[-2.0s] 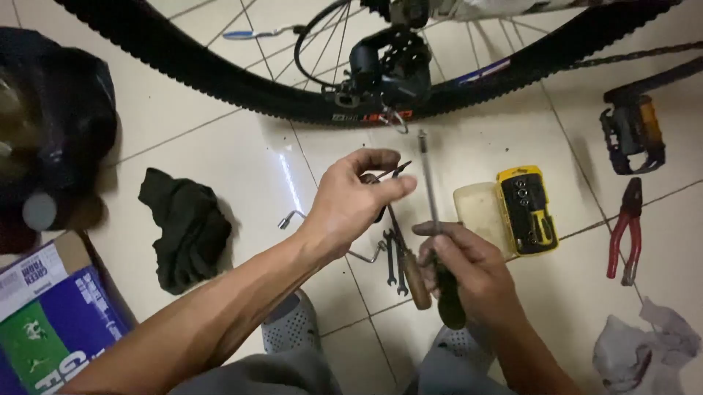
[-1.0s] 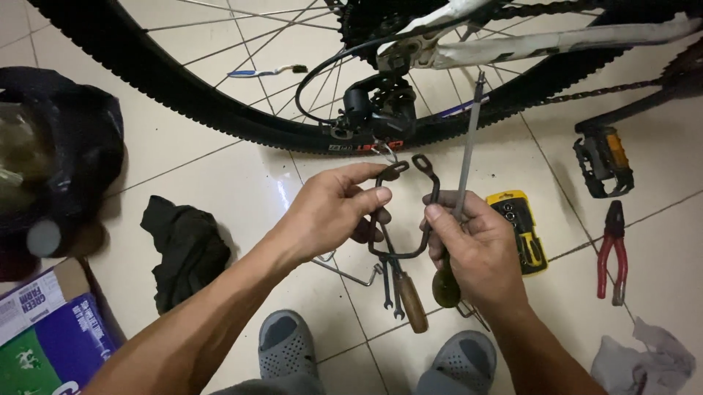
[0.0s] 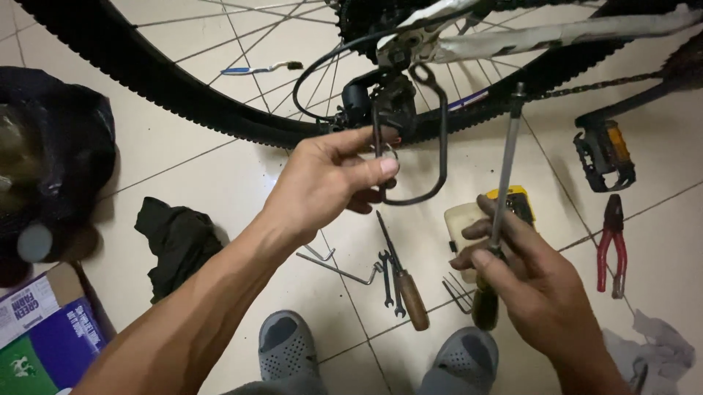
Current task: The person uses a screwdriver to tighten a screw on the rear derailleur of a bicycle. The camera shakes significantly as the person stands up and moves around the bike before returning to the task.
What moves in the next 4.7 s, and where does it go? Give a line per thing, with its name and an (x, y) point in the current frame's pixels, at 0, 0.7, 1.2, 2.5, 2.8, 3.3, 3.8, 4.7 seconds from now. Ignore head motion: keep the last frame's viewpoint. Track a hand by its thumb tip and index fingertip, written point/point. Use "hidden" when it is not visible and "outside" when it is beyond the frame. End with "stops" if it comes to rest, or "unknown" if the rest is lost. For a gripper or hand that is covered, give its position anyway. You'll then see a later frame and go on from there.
green-handled screwdriver: (499, 219) (470, 204) (462, 198) (484, 201) (478, 201) (475, 203) (473, 199) (471, 196)
black metal derailleur guard: (411, 140) (413, 112) (415, 110) (417, 103) (416, 99) (420, 101) (422, 100) (424, 96)
small screw: (520, 91) (438, 52) (428, 48) (426, 38) (419, 34) (417, 34) stops
left hand: (396, 166)/(399, 134) (404, 130)/(406, 108) (401, 128)/(407, 106) (393, 125)/(397, 107) (393, 122)/(389, 109) (388, 123)/(384, 113) (384, 123)/(376, 102) (382, 122)/(374, 100)
right hand: (483, 254)/(479, 203) (462, 234)/(462, 183) (453, 222)/(452, 174) (461, 207)/(472, 184) (470, 194)/(462, 199) (474, 167)/(447, 190) (461, 163)/(459, 186) (464, 155)/(443, 183)

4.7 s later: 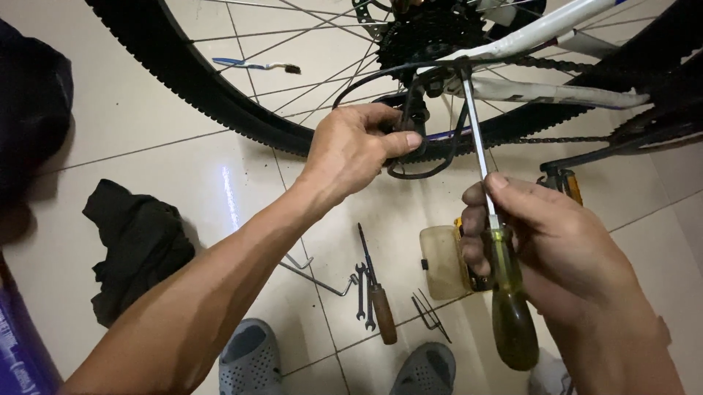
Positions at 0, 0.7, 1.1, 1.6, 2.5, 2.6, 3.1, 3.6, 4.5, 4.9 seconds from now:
green-handled screwdriver: (493, 217) (503, 220) (498, 219) (515, 221) (513, 223) (513, 224) (459, 259) (402, 273) (385, 278) (368, 287)
dark cloth rag: (136, 244) (136, 244) (136, 244) (136, 244) (136, 244) (136, 244) (136, 244) (136, 244) (136, 244) (162, 258)
left hand: (420, 140)/(405, 119) (420, 141)/(406, 118) (418, 140)/(409, 121) (418, 140)/(408, 119) (418, 138)/(412, 123) (419, 136)/(413, 126) (365, 195)/(352, 155) (326, 328)/(316, 315) (202, 284)/(148, 254) (140, 261)/(116, 253)
right hand: (490, 181)/(468, 203) (484, 171)/(492, 191) (489, 168)/(472, 184) (504, 159)/(476, 162) (498, 158)/(476, 166) (496, 158)/(481, 170) (456, 239)/(452, 242) (393, 257)/(400, 254) (387, 277)/(400, 261) (367, 293)/(368, 279)

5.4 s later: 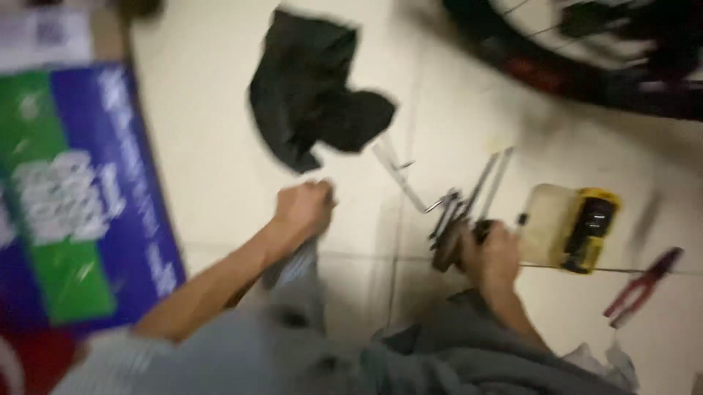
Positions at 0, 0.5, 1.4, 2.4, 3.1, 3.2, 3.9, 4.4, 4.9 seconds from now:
green-handled screwdriver: (489, 206) (492, 213) outside outside outside outside outside outside outside
black metal derailleur guard: outside outside outside outside outside outside outside outside (691, 45)
left hand: (330, 203)/(323, 199) (320, 211)/(334, 192) outside outside outside outside outside outside outside
right hand: (462, 232)/(486, 234) (471, 236)/(486, 234) outside outside outside outside outside outside outside

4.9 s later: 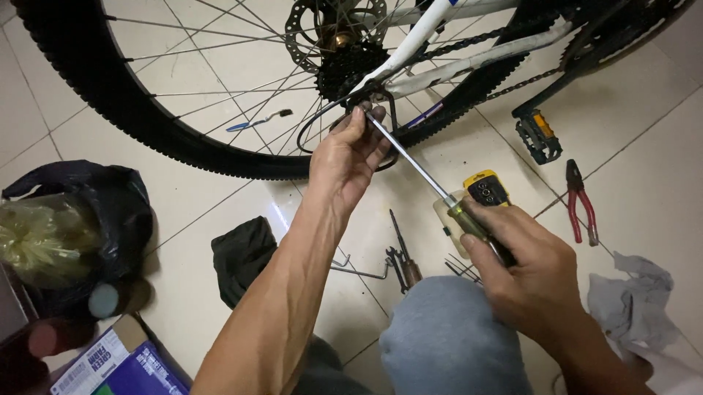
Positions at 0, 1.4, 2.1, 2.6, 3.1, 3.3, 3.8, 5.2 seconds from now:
green-handled screwdriver: (446, 197) (424, 191) (411, 194) (415, 192) (413, 190) (414, 193) (419, 182) (408, 191)
black metal derailleur guard: (381, 125) (379, 125) (376, 119) (373, 118) (376, 116) (377, 115) (372, 112) (367, 117)
small screw: (365, 110) (371, 110) (358, 102) (355, 101) (354, 103) (353, 103) (350, 100) (342, 106)
left hand: (361, 111)/(367, 108) (373, 112)/(377, 109) (375, 116)/(385, 118) (382, 108)/(378, 121) (377, 122)/(393, 120) (377, 122)/(393, 115) (375, 116)/(389, 114) (382, 117)/(381, 123)
right hand: (466, 242)/(466, 198) (435, 225)/(439, 191) (435, 212)/(422, 195) (428, 216)/(426, 200) (412, 227)/(426, 195) (436, 216)/(425, 204) (429, 218)/(444, 190) (408, 237)/(425, 204)

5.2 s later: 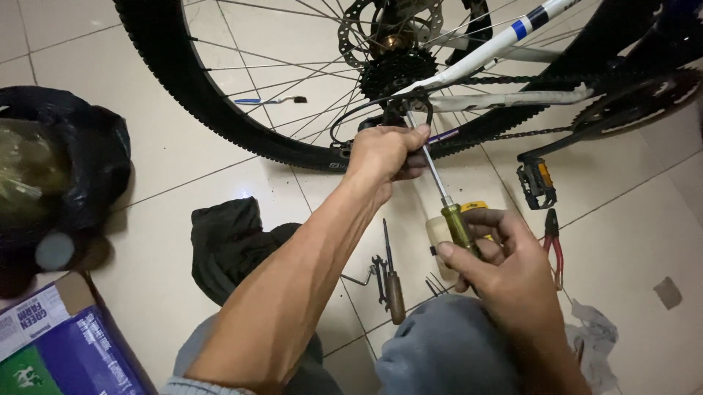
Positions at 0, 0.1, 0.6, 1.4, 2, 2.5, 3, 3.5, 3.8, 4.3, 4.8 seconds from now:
left hand: (430, 129)/(424, 134) (431, 125)/(423, 136) (433, 131)/(430, 137) (432, 123)/(429, 133) (440, 118)/(423, 137) (422, 118)/(406, 118) (429, 122)/(425, 129) (435, 117)/(417, 130) (434, 127)/(415, 134) (399, 129)/(386, 112) (386, 126)/(390, 98)
right hand: (442, 248)/(459, 220) (454, 240)/(464, 219) (440, 242)/(454, 219) (472, 227)/(468, 214) (472, 224)/(464, 216) (461, 234)/(464, 215) (457, 231)/(454, 214) (453, 218)/(452, 204) (453, 230)/(451, 213) (452, 233)/(452, 217) (443, 234)/(442, 220)

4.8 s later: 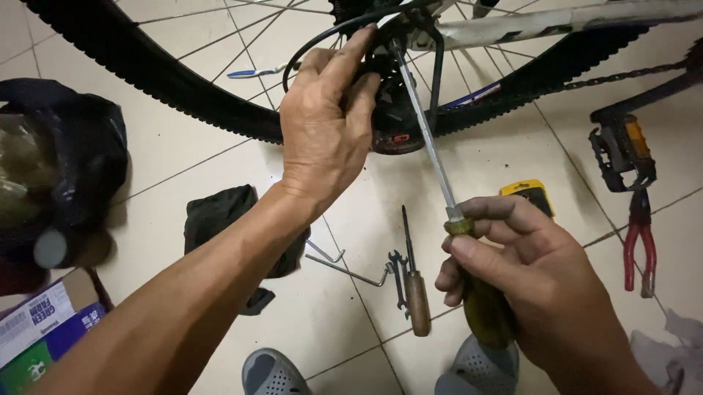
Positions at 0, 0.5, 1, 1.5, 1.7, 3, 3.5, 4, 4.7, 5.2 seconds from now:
green-handled screwdriver: (450, 203) (456, 205) (454, 204) (448, 204) (445, 204) (449, 200) (448, 199) (454, 204) (493, 241) (573, 256)
left hand: (368, 76)/(367, 27) (377, 84)/(372, 32) (370, 66)/(376, 35) (372, 65)/(371, 31) (370, 67)/(371, 31) (370, 67)/(371, 32) (369, 68)/(373, 33) (367, 70)/(367, 26) (367, 79)/(362, 41) (371, 93)/(369, 66)
right hand: (458, 244)/(459, 220) (460, 244)/(462, 220) (458, 243)/(460, 224) (454, 243)/(453, 220) (451, 242)/(450, 219) (454, 231)/(455, 208) (455, 230)/(453, 210) (464, 242)/(459, 221) (487, 264)/(495, 243) (564, 270)/(576, 257)

